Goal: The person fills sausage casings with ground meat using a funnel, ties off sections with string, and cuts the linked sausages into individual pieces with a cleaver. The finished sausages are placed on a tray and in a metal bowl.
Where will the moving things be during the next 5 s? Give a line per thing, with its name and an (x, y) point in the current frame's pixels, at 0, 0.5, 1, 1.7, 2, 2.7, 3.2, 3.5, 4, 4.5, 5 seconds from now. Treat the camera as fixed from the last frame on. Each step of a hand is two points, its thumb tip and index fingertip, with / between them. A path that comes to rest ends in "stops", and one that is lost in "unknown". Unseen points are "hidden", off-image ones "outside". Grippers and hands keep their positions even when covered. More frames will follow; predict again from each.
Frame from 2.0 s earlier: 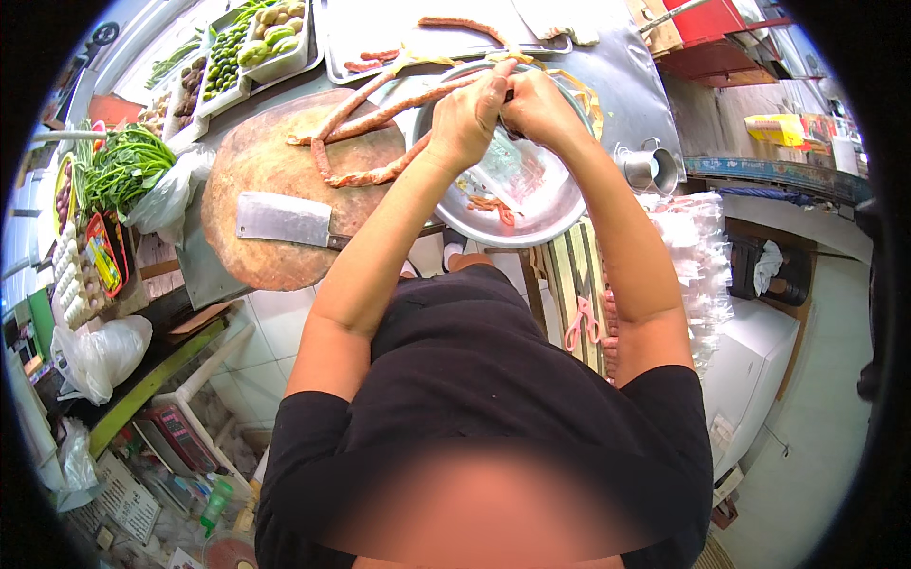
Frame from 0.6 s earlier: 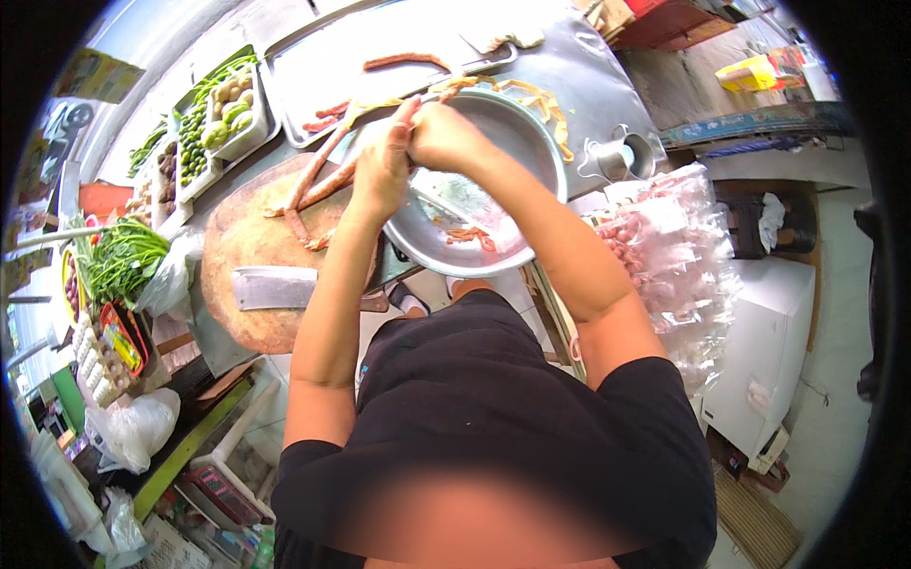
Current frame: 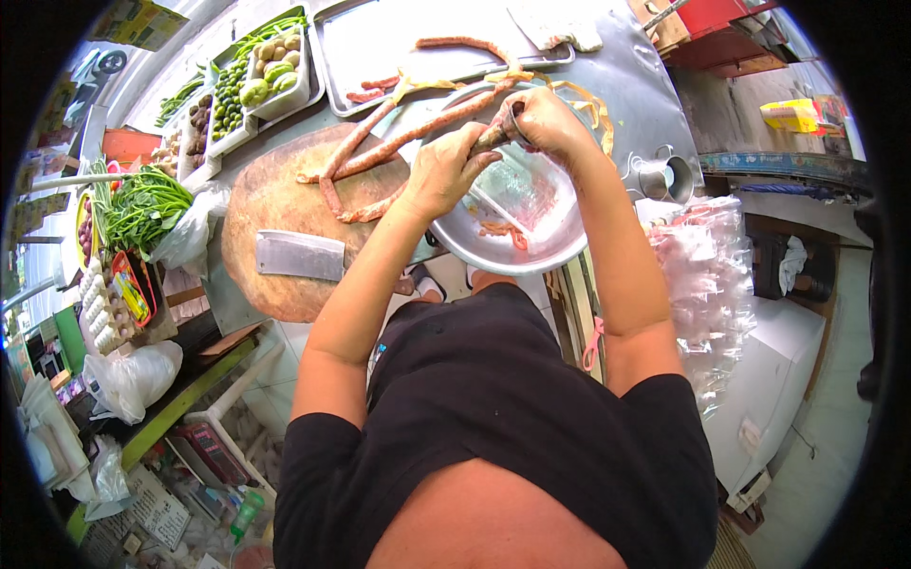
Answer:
small metal funnel: (504, 124) (522, 123) (520, 122) (552, 132) (527, 142) (524, 156) (487, 152) (495, 139) (522, 175) (527, 175) (513, 158)
long stuffed sausage: (363, 161) (359, 158) (357, 158) (352, 159) (348, 161) (351, 162) (382, 153) (373, 155) (366, 157) (362, 154) (358, 153)
left hand: (494, 157)/(485, 132) (498, 153)/(491, 133) (495, 146)/(486, 132) (498, 153)/(488, 126) (499, 161)/(488, 131) (493, 164)/(484, 142) (481, 174)/(479, 152) (473, 160)/(470, 143) (495, 185)/(492, 165) (497, 178)/(495, 166) (498, 169)/(485, 160)
right hand: (506, 127)/(496, 129) (521, 125)/(508, 123) (515, 123)/(505, 122) (541, 122)/(510, 136) (515, 130)/(510, 139) (507, 147)/(517, 144) (497, 141)/(494, 128) (531, 153)/(518, 100) (552, 238)/(525, 200) (556, 236)/(545, 218) (552, 207)/(527, 172)

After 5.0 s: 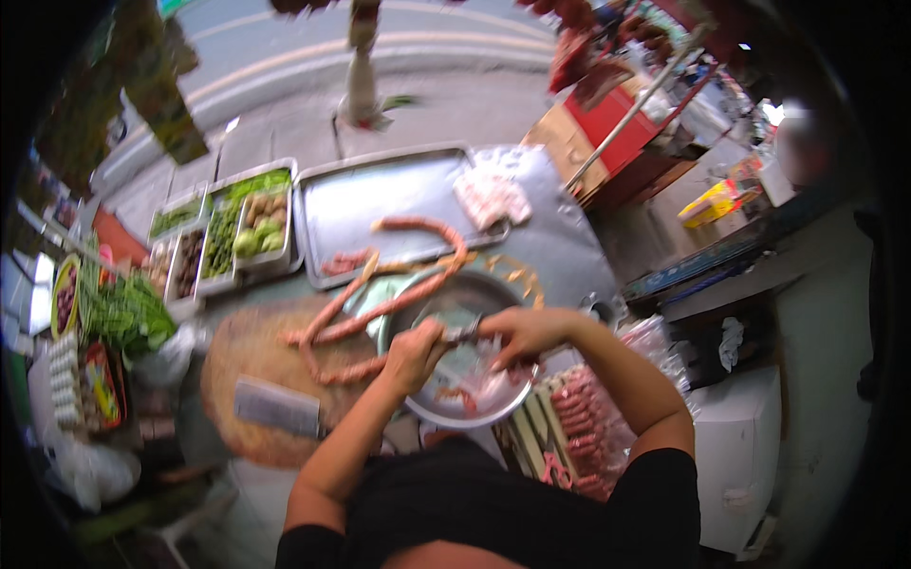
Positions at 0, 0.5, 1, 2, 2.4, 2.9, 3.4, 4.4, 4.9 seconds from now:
small metal funnel: (463, 334) (480, 312) (495, 305) (444, 355) (444, 355) (468, 330) (565, 265) (552, 272) (552, 272)
clear plastic container: (467, 361) (467, 361) (467, 361) (467, 361) (467, 343) (498, 330) (559, 280) (551, 287) (551, 287)
clump of meat scraps: (458, 397) (458, 397) (458, 397) (458, 397) (458, 397) (458, 397) (458, 397) (463, 380) (443, 368)
left hand: (452, 344)/(442, 337) (459, 348)/(449, 331) (446, 335)/(442, 317) (245, 311)/(251, 309) (340, 300)/(317, 278) (397, 363)/(393, 346) (402, 321)/(402, 296) (391, 311)/(387, 292) (397, 312)/(392, 292)
right hand: (495, 370)/(474, 345) (479, 327)/(476, 335) (505, 301)/(496, 320) (579, 329)/(581, 327) (503, 342)/(503, 335) (532, 334)/(533, 332) (579, 300)/(577, 306) (449, 338)/(464, 312) (424, 329)/(429, 312)

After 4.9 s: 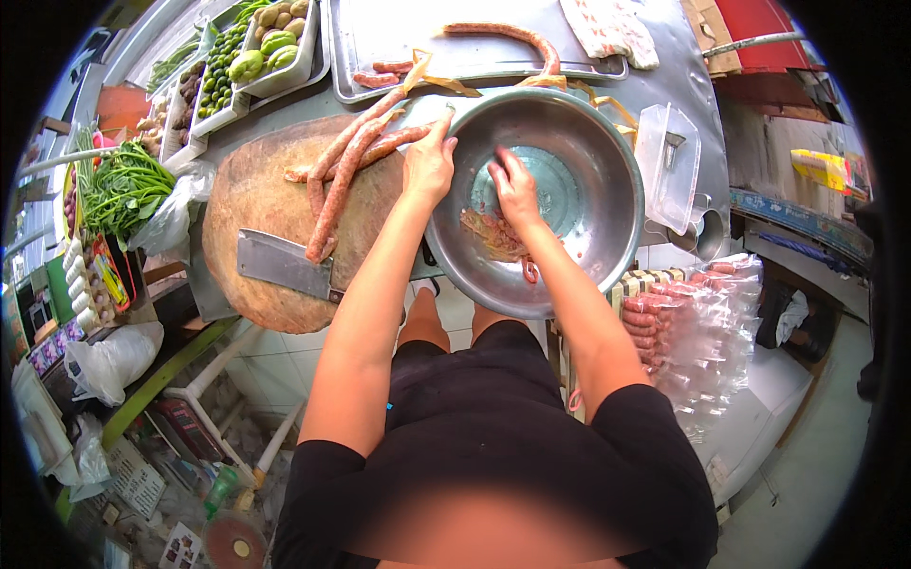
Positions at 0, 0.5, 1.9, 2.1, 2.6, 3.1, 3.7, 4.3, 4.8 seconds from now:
long stuffed sausage: (350, 156) (350, 156) (350, 156) (350, 156) (350, 156) (350, 156) (350, 156) (343, 159) (333, 165)
steel cleaver: (288, 265) (288, 265) (288, 265) (288, 265) (288, 265) (285, 261) (251, 261) stops
black-handled knife: hidden hidden (405, 259) (405, 259) (405, 259) (398, 240) (415, 209) (391, 256) (340, 277)
left hand: (454, 141)/(450, 114) (458, 142)/(453, 116) (463, 138)/(458, 114) (466, 140)/(460, 113) (371, 265)/(371, 258) (371, 310)/(377, 289) (334, 311)/(335, 285) (297, 224)/(297, 191) (254, 158)/(250, 137)
right hand: (489, 168)/(499, 147) (510, 157)/(532, 131) (538, 248)/(554, 219) (527, 243)/(533, 216) (478, 221)/(474, 206) (444, 262)/(444, 233) (445, 243)/(464, 199) (418, 284)/(428, 253) (397, 306)/(411, 266)

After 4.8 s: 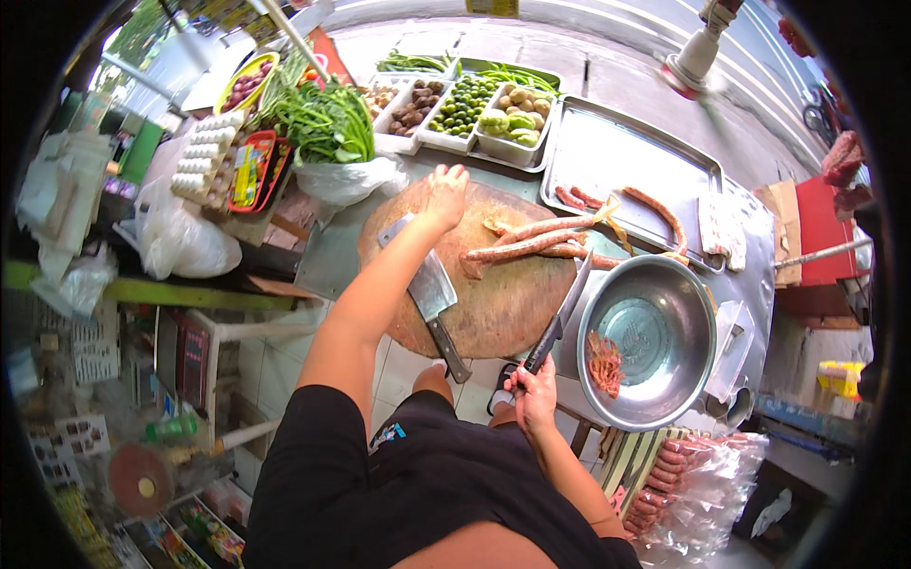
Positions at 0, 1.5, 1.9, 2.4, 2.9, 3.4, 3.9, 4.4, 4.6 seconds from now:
long stuffed sausage: (530, 243) (530, 243) (530, 243) (530, 243) (530, 243) (531, 233) (508, 223) stops
black-handled knife: (562, 313) (535, 321) (536, 321) (532, 318) (538, 326) (534, 341) (510, 307) (512, 299) (512, 299)
left hand: (460, 192)/(466, 175) (503, 157)/(506, 155) (446, 144)/(445, 141) (492, 153)/(495, 149) (503, 161)/(500, 159) (480, 270)/(517, 244) (440, 210)/(456, 192) (381, 336)/(386, 332) (381, 347)/(386, 342)
right hand: (518, 370)/(537, 348) (485, 388)/(518, 375) (487, 383)/(520, 369) (483, 375)/(519, 361) (492, 379)/(518, 373) (496, 403)/(520, 398) (504, 375)/(529, 359) (440, 352)/(457, 321) (439, 350)/(449, 325)

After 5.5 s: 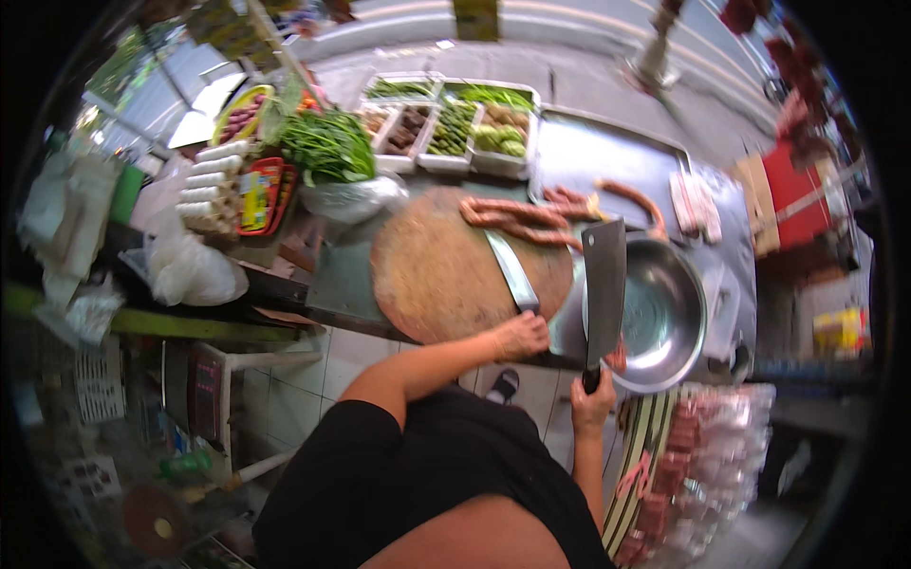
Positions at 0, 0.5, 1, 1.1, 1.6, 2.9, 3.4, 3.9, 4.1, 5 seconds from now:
steel cleaver: (604, 289) (630, 304) (635, 235) (640, 210) (644, 177) (641, 178) (641, 193) (421, 328) (372, 319) (373, 257)
black-handled knife: (517, 280) (475, 217) (542, 213) (549, 216) (545, 235) (541, 232) (557, 216) (537, 233) stops
left hand: (535, 345)/(542, 339) (446, 169)/(450, 164) (573, 205)/(563, 206) (580, 208)/(569, 208) (580, 213)/(577, 208) (573, 215)/(568, 208) (585, 222)/(571, 188) (375, 340)/(379, 335) (348, 350)/(355, 343) (316, 313)/(323, 308)
right hand: (579, 378)/(594, 367) (590, 390)/(602, 386) (616, 352)/(632, 337) (631, 338)/(648, 323) (661, 326)/(673, 302) (654, 316)/(666, 291) (613, 337)/(628, 322) (486, 394)/(492, 374) (419, 385)/(428, 371) (349, 297)/(369, 289)

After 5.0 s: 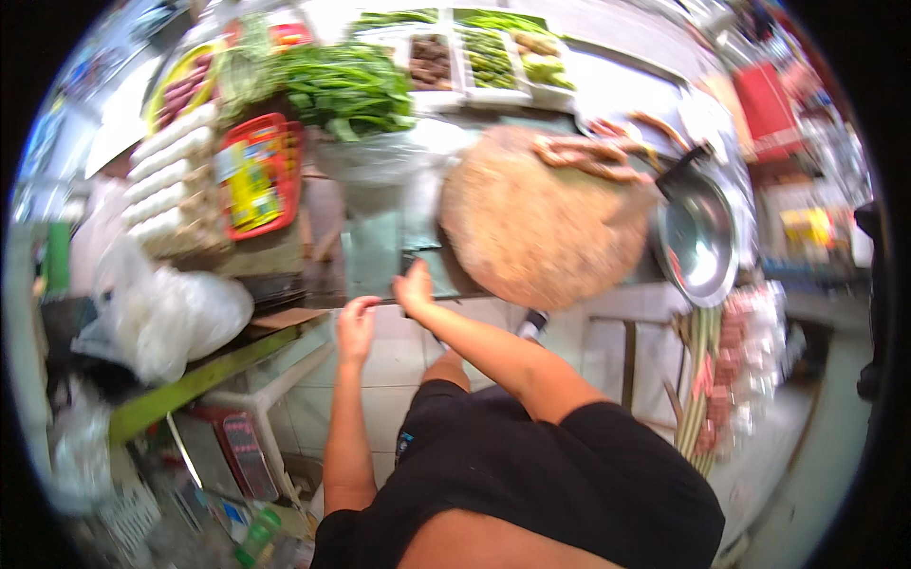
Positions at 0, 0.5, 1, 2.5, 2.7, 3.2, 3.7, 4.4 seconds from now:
long stuffed sausage: (591, 156) (591, 156) (591, 156) (538, 160) stops
steel cleaver: (421, 220) (437, 236) stops
left hand: (370, 309)/(376, 300) (410, 288)/(415, 287) (481, 278)/(485, 275) (468, 227)/(480, 209) (482, 254)/(492, 233) (596, 279)/(605, 272) (659, 275)/(666, 271) (696, 276)/(702, 273)
right hand: (395, 275)/(416, 259) (551, 334)/(544, 329) (671, 198)/(670, 193) (710, 264)/(709, 258) (735, 279)/(738, 276) (749, 266)/(747, 267) (744, 256)/(747, 255) (780, 265)/(773, 264)

